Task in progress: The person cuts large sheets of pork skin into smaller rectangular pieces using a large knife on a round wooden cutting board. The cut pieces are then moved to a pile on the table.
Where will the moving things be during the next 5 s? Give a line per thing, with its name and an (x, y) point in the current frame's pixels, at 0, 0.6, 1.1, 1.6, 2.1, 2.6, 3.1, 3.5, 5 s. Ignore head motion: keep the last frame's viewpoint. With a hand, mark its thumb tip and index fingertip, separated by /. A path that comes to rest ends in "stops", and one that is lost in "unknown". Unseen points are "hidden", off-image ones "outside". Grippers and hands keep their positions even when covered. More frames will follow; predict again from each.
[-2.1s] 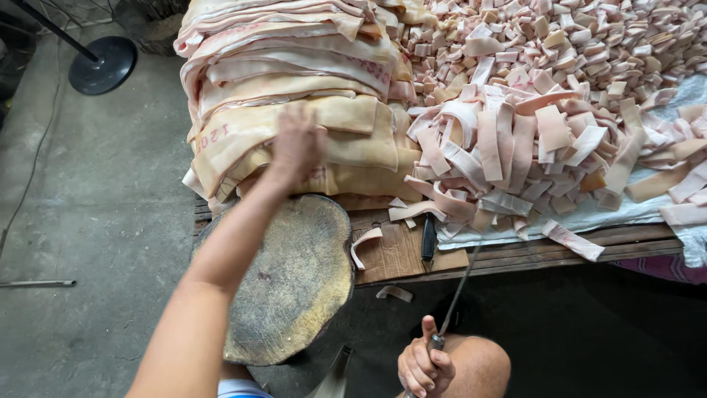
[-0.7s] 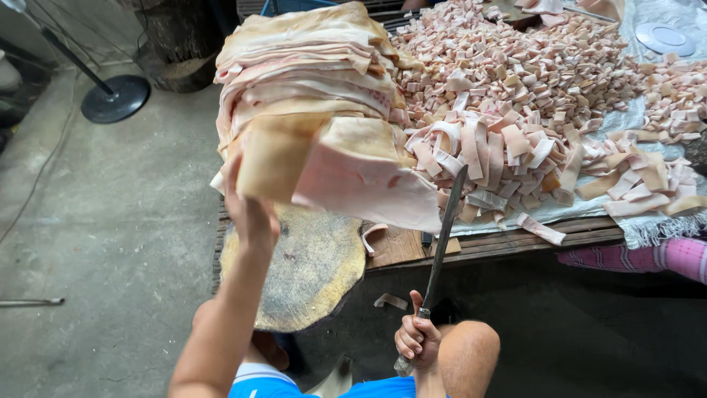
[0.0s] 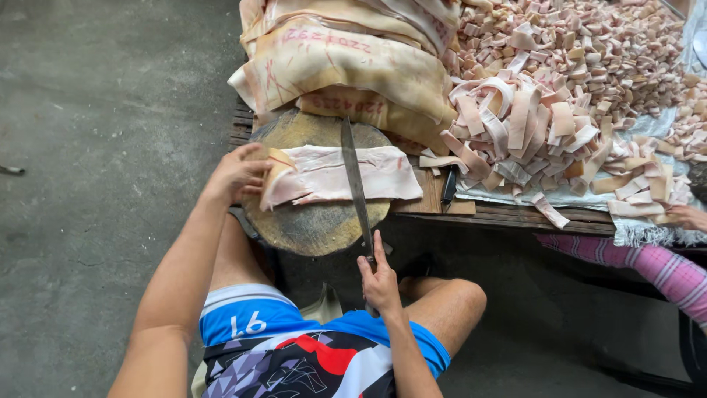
large knife: (359, 199) (616, 256) (359, 197) (339, 182) (341, 187) (363, 172) (377, 136) (336, 192) (372, 172)
pork skin sheet: (337, 174) (339, 183) (331, 183) (302, 190) (295, 191) (303, 193) (292, 187) (284, 195) (278, 193)
left hand: (269, 162)/(264, 154) (284, 191)/(276, 177) (284, 189)/(273, 174) (269, 193)/(267, 174) (258, 200)/(257, 173) (272, 201)/(274, 181) (262, 195)/(264, 182) (260, 194)/(261, 184) (266, 195)/(268, 185)
right hand: (362, 261)/(379, 232) (491, 295)/(552, 275) (370, 260)/(377, 235) (357, 249)/(362, 222) (358, 255)/(363, 231) (370, 256)/(379, 228) (387, 256)/(399, 222) (355, 254)/(358, 228) (375, 248)/(382, 223)

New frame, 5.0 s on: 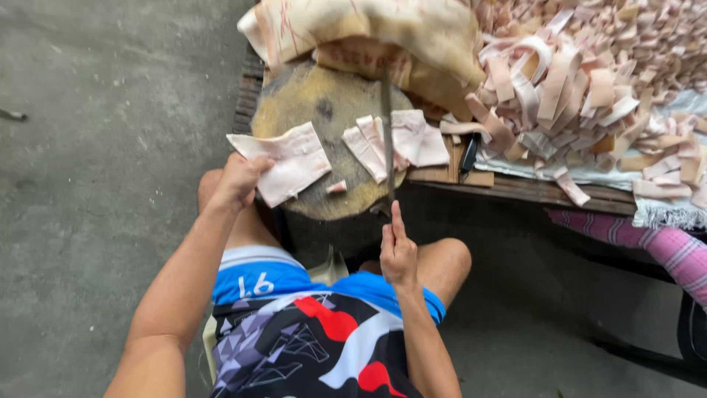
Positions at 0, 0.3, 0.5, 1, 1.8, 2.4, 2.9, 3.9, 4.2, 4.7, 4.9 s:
large knife: (389, 149) (335, 157) (360, 155) (486, 123) (364, 140) (369, 147) (374, 153) (332, 167) (357, 162) (326, 163) (505, 131)
pork skin sheet: (285, 163) (292, 168) (288, 164) (315, 170) (314, 162) (325, 166) (320, 171) (316, 172) (312, 166) stops
bunch of pork skin strips: (369, 146) (369, 146) (382, 149) stops
left hand: (272, 164)/(275, 153) (267, 161)/(270, 153) (269, 158)/(273, 152) (285, 163)/(284, 152) (291, 158)/(291, 150) (299, 152)/(300, 145) (301, 153)/(302, 151) (293, 151)/(294, 151) (288, 160)/(288, 157) (273, 171)/(275, 168) (261, 171)/(263, 169)
right hand: (384, 231)/(395, 205) (351, 248)/(360, 221) (368, 228)/(376, 204) (405, 268)/(435, 252) (376, 235)/(385, 206) (364, 247)/(372, 222) (369, 241)/(380, 212) (350, 239)/(356, 211) (364, 236)/(372, 209) (347, 250)/(352, 218) (397, 288)/(413, 255)

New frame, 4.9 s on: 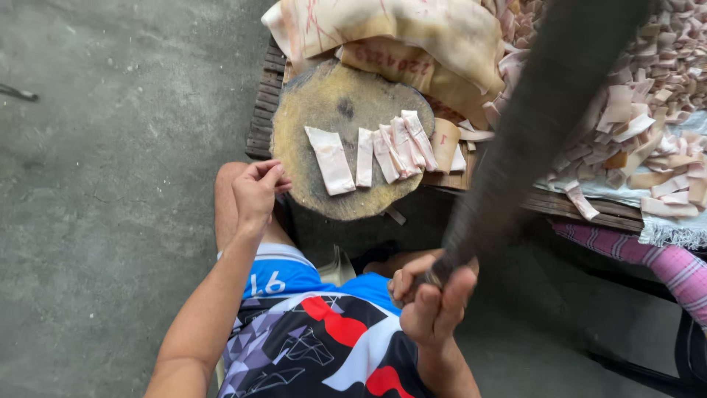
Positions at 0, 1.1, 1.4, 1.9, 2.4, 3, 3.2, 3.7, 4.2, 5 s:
large knife: (525, 133) (484, 202) (509, 214) (493, 217) (532, 218) (559, 224) (535, 212) (375, 146) (631, 121) (370, 151)
pork skin end piece: (445, 146) (445, 146) (445, 146) (445, 146) (445, 146) (458, 147) (416, 152) (338, 161) stops
bunch of pork skin strips: (395, 148) (404, 177) (411, 171) (412, 167) (510, 94) (616, 71) stops
left hand: (278, 166)/(280, 164) (415, 173)/(425, 144) (358, 194)/(407, 161) (367, 172)/(417, 166) (516, 116)/(505, 81) (451, 131)/(456, 103) (393, 133)/(392, 106) (306, 140)/(309, 134) (305, 146)/(308, 136) (313, 154)/(316, 140)
right hand: (411, 284)/(429, 252) (451, 259)/(450, 257) (466, 266)/(467, 261) (463, 254)/(467, 244) (489, 255)/(495, 245) (503, 261)/(511, 255) (478, 266)/(479, 252) (373, 230)/(388, 203) (453, 253)/(491, 229) (376, 228)/(385, 199)

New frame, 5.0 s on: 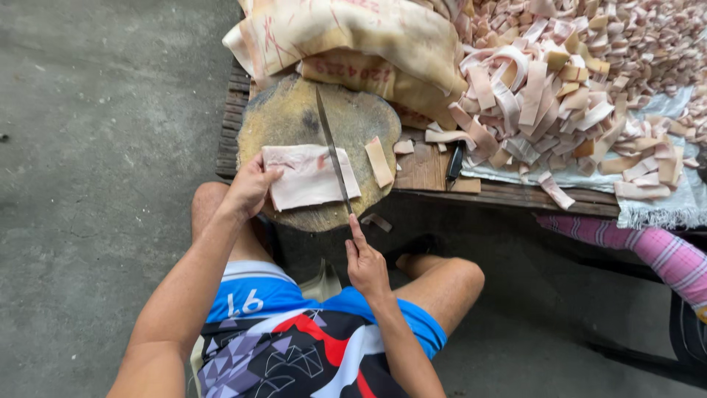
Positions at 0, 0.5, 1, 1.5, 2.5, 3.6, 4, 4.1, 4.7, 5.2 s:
large knife: (336, 164) (402, 121) (355, 152) (417, 124) (353, 149) (352, 158) (317, 157) (329, 149) (329, 157) (313, 160)
pork skin end piece: (309, 176) (316, 170) (311, 174) (311, 171) (294, 150) (308, 171) (309, 162) (310, 165) (309, 165) (314, 167)
left hand: (282, 169)/(284, 155) (285, 166)/(286, 149) (286, 168)/(288, 154) (281, 165)/(281, 156) (281, 174)/(278, 171) (293, 181)/(287, 183) (299, 180)/(294, 180) (298, 180)/(294, 179) (297, 180)/(293, 177) (291, 181)/(295, 179)
right hand: (349, 240)/(356, 210) (378, 256)/(383, 235) (362, 241)/(371, 212) (391, 266)/(412, 231) (358, 244)/(370, 214) (362, 233)/(371, 206) (339, 241)/(343, 211) (349, 239)/(357, 207) (349, 232)/(355, 204) (338, 246)/(343, 215)

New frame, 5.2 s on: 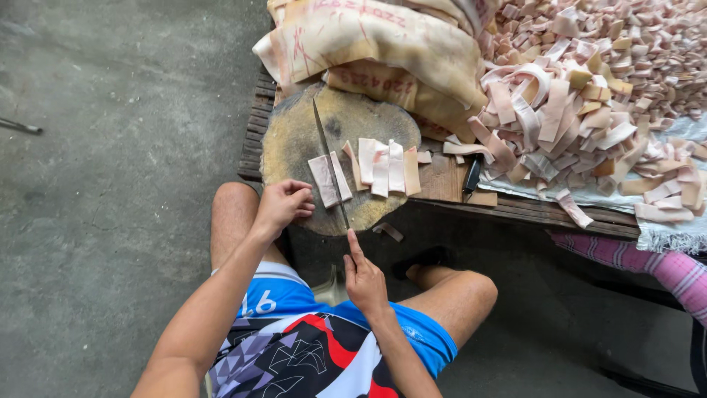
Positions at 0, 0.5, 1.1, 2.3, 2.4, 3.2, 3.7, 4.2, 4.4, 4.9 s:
large knife: (330, 171) (469, 111) (446, 188) (501, 206) (505, 208) (584, 223) (529, 227) (544, 231) (541, 230) (555, 233)
bunch of pork skin strips: (383, 168) (383, 168) (388, 173) (411, 173) (432, 178) (562, 135) (591, 118) stops
red-stamped pork skin sheet: (370, 38) (370, 38) (370, 38) (370, 38) (370, 38) (370, 38) (390, 53) (388, 49) (388, 37) outside
left hand: (307, 190)/(310, 188) (277, 188)/(281, 187) (357, 194)/(374, 177) (402, 182)/(397, 174) (424, 191)/(419, 183) (565, 115)/(541, 66) (472, 83)/(465, 41) (483, 93)/(478, 51) (480, 63)/(479, 39) outside
right hand: (348, 256)/(356, 226) (383, 272)/(403, 251) (410, 261)/(422, 235) (465, 262)/(470, 238) (468, 263)/(474, 238) (508, 275)/(528, 250) (487, 250)/(497, 226) (492, 259)/(503, 237) (494, 265)/(506, 244) (509, 276)/(525, 258)

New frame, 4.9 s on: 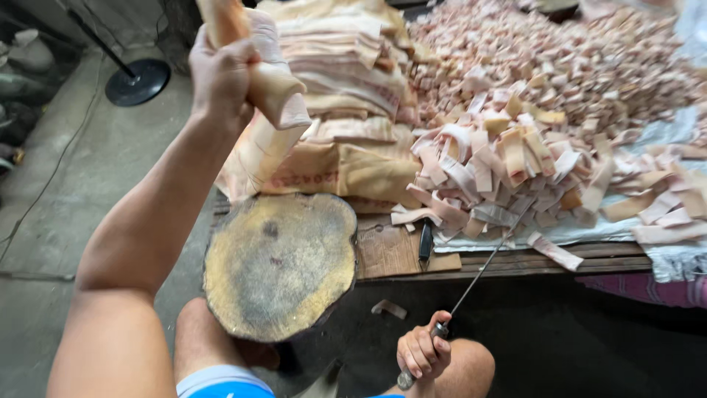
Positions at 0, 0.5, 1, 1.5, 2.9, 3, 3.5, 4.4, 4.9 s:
large knife: (473, 282) (435, 274) (282, 242) (373, 155) (277, 250) (282, 244) (269, 245) (302, 247) (305, 201)
red-stamped pork skin sheet: (265, 105) (251, 227) (282, 254) (286, 253) (257, 265) (252, 268) (265, 265) (274, 262) (266, 258)
pork skin end piece: hidden hidden hidden hidden (323, 225) (312, 228) (191, 252) stops
left hand: (253, 52)/(238, 23) (162, 238)/(189, 212) (215, 269)/(220, 263) (207, 271)/(213, 262) (200, 261)/(206, 258) (203, 262)/(207, 259) (224, 257)/(228, 254) (233, 259)/(234, 253) (227, 256)/(230, 249)
right hand: (438, 341)/(446, 318) (407, 356)/(402, 322) (308, 306)/(310, 278) (324, 318)/(321, 293) (302, 317)/(301, 291) (314, 315)/(313, 288) (293, 315)/(294, 286) (313, 316)/(322, 287) (311, 327)/(317, 296)

